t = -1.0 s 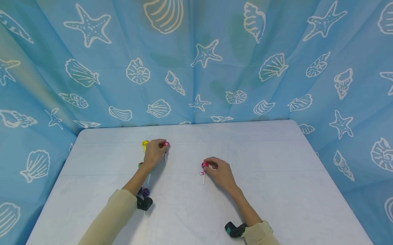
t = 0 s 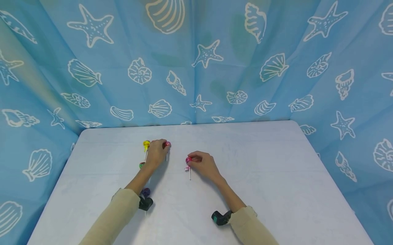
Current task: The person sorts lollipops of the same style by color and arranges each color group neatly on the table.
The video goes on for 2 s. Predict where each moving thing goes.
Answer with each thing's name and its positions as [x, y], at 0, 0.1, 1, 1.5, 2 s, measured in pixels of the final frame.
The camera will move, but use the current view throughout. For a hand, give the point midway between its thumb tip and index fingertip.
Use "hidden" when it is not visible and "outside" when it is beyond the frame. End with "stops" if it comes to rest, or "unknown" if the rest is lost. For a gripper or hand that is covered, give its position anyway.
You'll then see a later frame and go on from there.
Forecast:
pink lollipop: [189, 162] [185, 161] [176, 147] stops
right hand: [191, 158] [188, 156] [179, 142] stops

